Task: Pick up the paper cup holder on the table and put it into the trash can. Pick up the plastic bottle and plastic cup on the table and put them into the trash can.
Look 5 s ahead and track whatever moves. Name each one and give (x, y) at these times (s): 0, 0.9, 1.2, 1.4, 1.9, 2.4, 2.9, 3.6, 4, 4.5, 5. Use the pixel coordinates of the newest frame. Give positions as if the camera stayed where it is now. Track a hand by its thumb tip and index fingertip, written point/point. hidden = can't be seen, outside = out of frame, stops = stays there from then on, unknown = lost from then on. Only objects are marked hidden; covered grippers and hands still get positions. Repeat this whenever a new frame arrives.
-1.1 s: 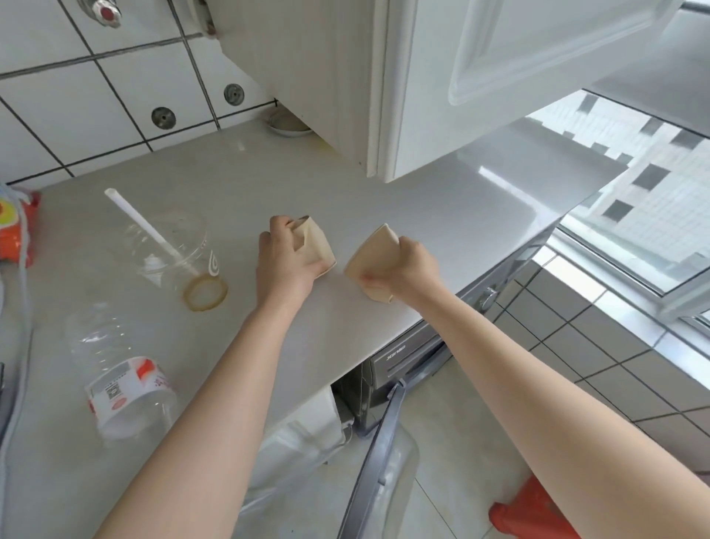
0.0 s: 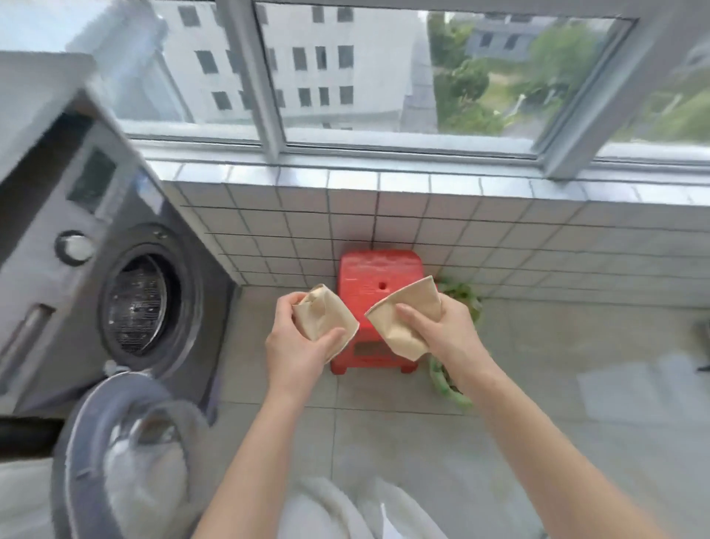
crumpled beige paper cup holder: (326, 318) (468, 387) (461, 382) (466, 375) (470, 382) stops
flattened beige paper cup holder: (404, 316) (523, 402) (498, 395) (486, 386) stops
left hand: (344, 330)/(314, 298) (485, 381)/(464, 378) (471, 375)/(458, 373) (474, 369)/(463, 369) (463, 377)/(454, 372) (462, 371)/(464, 372) (450, 363)/(460, 362) (13, 459)/(18, 452) outside outside outside
right hand: (397, 308)/(402, 307) (529, 395)/(530, 398) (501, 392)/(506, 392) (491, 385)/(496, 381) (498, 388)/(504, 382) (498, 392)/(501, 387) (491, 370)/(486, 356) (89, 393)/(72, 380) outside outside outside

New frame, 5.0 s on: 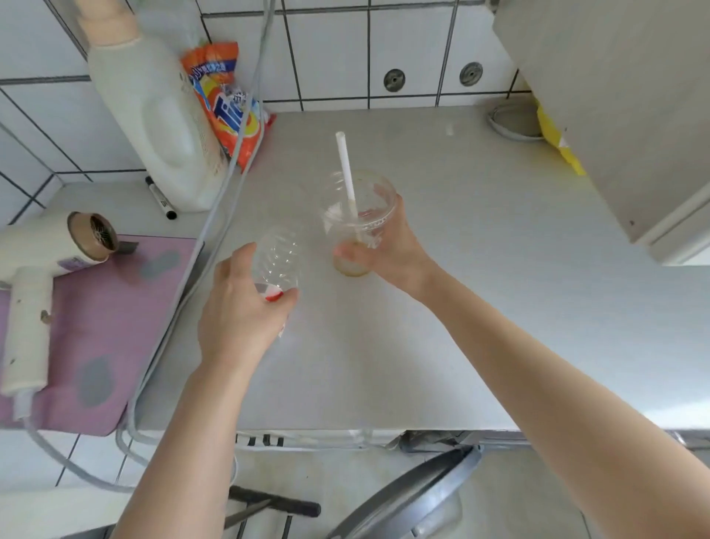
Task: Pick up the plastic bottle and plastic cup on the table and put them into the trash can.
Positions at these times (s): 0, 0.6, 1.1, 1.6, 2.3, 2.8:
clear plastic bottle with red and white label: (273, 283) (302, 307) (400, 455) outside hidden outside
clear plastic cup with straw: (356, 224) (425, 270) (532, 500) outside hidden hidden
left hand: (295, 289)/(256, 242) (329, 279)/(282, 239) (449, 455)/(412, 371) outside unknown
right hand: (341, 254)/(371, 191) (402, 279)/(430, 247) outside/(552, 487) unknown

